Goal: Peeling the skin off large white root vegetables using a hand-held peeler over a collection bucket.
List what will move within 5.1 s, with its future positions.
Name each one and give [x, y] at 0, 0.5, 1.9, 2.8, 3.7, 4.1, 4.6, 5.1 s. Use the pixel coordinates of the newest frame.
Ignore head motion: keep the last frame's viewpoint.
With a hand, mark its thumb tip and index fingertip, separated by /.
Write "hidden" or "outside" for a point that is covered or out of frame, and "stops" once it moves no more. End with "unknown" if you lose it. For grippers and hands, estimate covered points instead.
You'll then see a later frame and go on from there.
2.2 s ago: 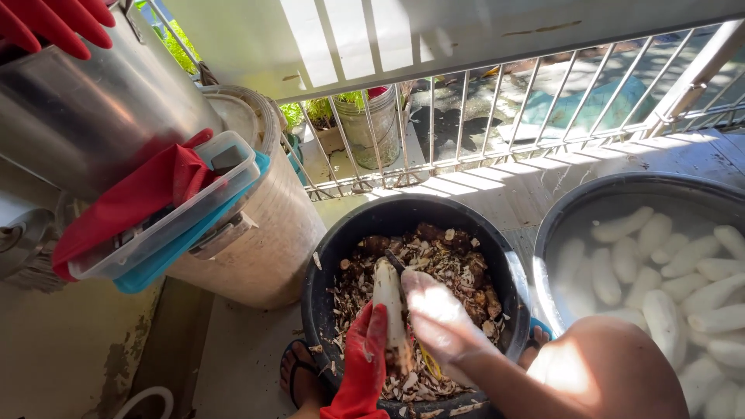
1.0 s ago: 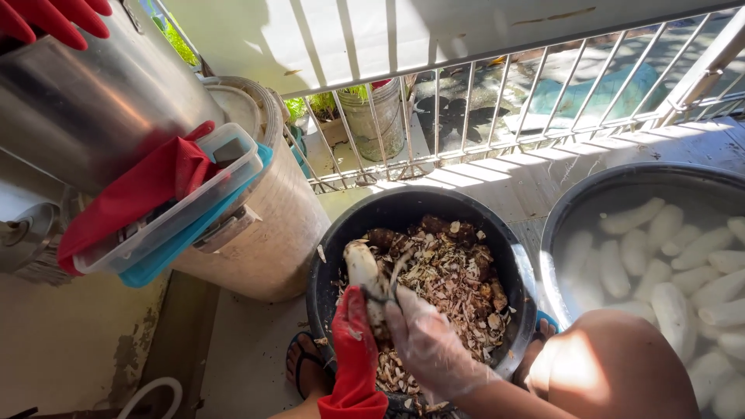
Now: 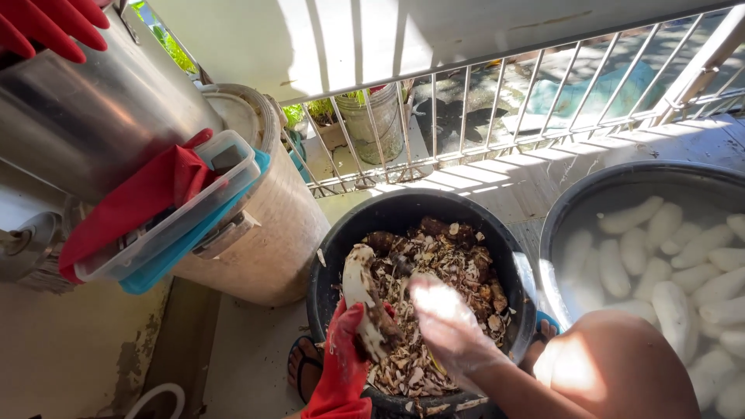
partly peeled white root vegetable: [365, 300] [385, 297] [351, 300] [350, 284] [381, 304] [383, 296] [379, 292] [373, 283]
black hand-held peeler: [403, 271] [401, 264] [390, 329] [376, 311] [394, 298] [403, 274] [396, 288] [394, 287]
left hand: [360, 308]/[366, 289] [375, 302]/[381, 288] [333, 305]/[333, 286] [342, 293]/[343, 276] [370, 302]/[385, 296] [376, 306]/[377, 287] [380, 309]/[370, 282] [379, 300]/[365, 273]
right hand: [416, 294]/[410, 289] [407, 301]/[397, 287] [390, 340]/[388, 339] [378, 331]/[378, 327] [413, 305]/[403, 317] [406, 296]/[398, 303] [413, 308]/[405, 309] [412, 298]/[400, 309]

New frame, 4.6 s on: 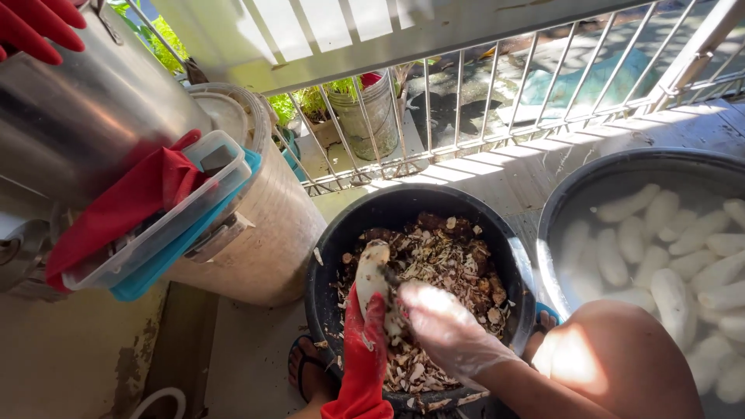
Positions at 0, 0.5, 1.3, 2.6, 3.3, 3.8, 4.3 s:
partly peeled white root vegetable: [375, 285] [367, 277] [348, 279] [327, 280] [320, 280] [319, 293] [315, 289]
black hand-held peeler: [391, 280] [389, 280] [381, 309] [373, 313] [371, 310] [379, 323] [380, 319]
left hand: [376, 302]/[365, 275] [374, 294]/[360, 267] [336, 287]/[334, 267] [317, 285]/[297, 267] [301, 291]/[298, 277] [307, 292]/[293, 284] [296, 294]/[301, 278]
right hand: [409, 300]/[401, 301] [408, 291]/[396, 302] [384, 317]/[372, 319] [377, 329]/[375, 321] [376, 327]/[373, 311] [384, 337]/[389, 315] [385, 335]/[391, 324]

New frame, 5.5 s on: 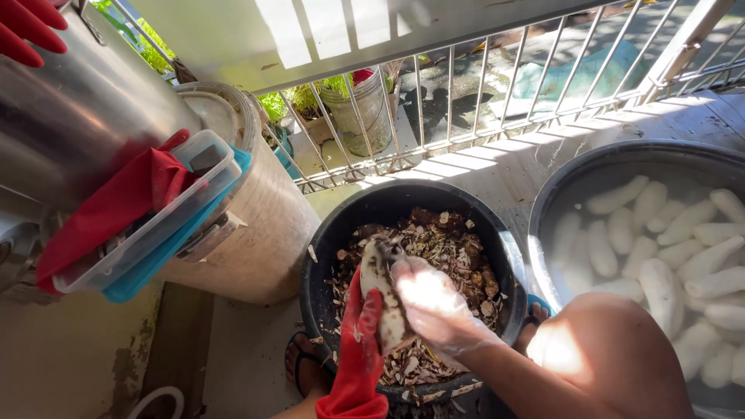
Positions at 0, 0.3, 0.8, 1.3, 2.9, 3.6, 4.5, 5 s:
partly peeled white root vegetable: [381, 291] [374, 286] [342, 282] [337, 279] [337, 281] [338, 281] [357, 270] [334, 276]
black hand-held peeler: [392, 253] [381, 264] [384, 324] [378, 283] [376, 296] [381, 292] [372, 294] [379, 316]
left hand: [367, 294]/[360, 264] [366, 292]/[353, 260] [332, 293]/[323, 264] [326, 286]/[313, 257] [324, 288]/[309, 259] [324, 290]/[348, 274] [354, 296]/[342, 268] [321, 293]/[310, 268]
right hand: [396, 267]/[388, 294] [396, 276]/[393, 298] [387, 326]/[398, 316] [397, 285]/[402, 310] [371, 311]/[384, 300] [427, 313]/[398, 295] [382, 306]/[391, 306] [383, 319]/[407, 329]

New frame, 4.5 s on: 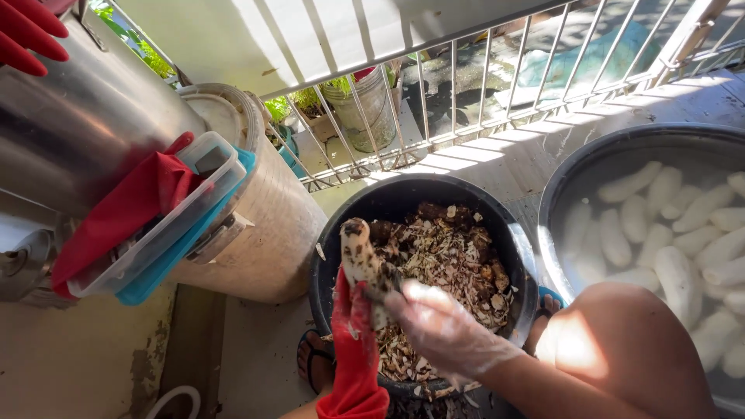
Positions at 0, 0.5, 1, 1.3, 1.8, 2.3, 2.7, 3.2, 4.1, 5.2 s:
partly peeled white root vegetable: [364, 268] [342, 274] [350, 271] [330, 271] [351, 289] [347, 281] [340, 283] [335, 276] [328, 282] [356, 284]
black hand-held peeler: [381, 292] [388, 313] [369, 286] [371, 321] [379, 270] [383, 302] [395, 315] [375, 298] [387, 317] [391, 262]
left hand: [362, 294]/[350, 266] [329, 292]/[318, 267] [340, 289]/[327, 263] [319, 292]/[307, 267] [351, 297]/[356, 266] [333, 287]/[347, 264] [325, 288]/[328, 268] [318, 290]/[321, 272] [314, 291]/[305, 273] [345, 286]/[343, 267]
right hand: [390, 303]/[399, 304] [392, 317]/[416, 327] [388, 282]/[397, 311] [381, 319]/[404, 339] [394, 273]/[399, 289] [397, 307]/[402, 318] [391, 325]/[390, 329] [380, 303]/[384, 312] [377, 330]/[379, 339] [409, 284]/[405, 284]

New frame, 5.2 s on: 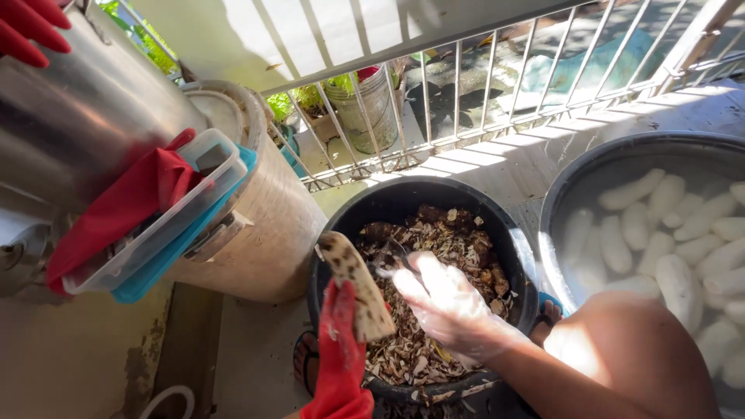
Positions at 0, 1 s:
partly peeled white root vegetable: [356, 285] [398, 301]
left hand: [345, 287]/[343, 267] [394, 300]/[379, 276]
right hand: [409, 284]/[405, 285] [411, 284]/[420, 266]

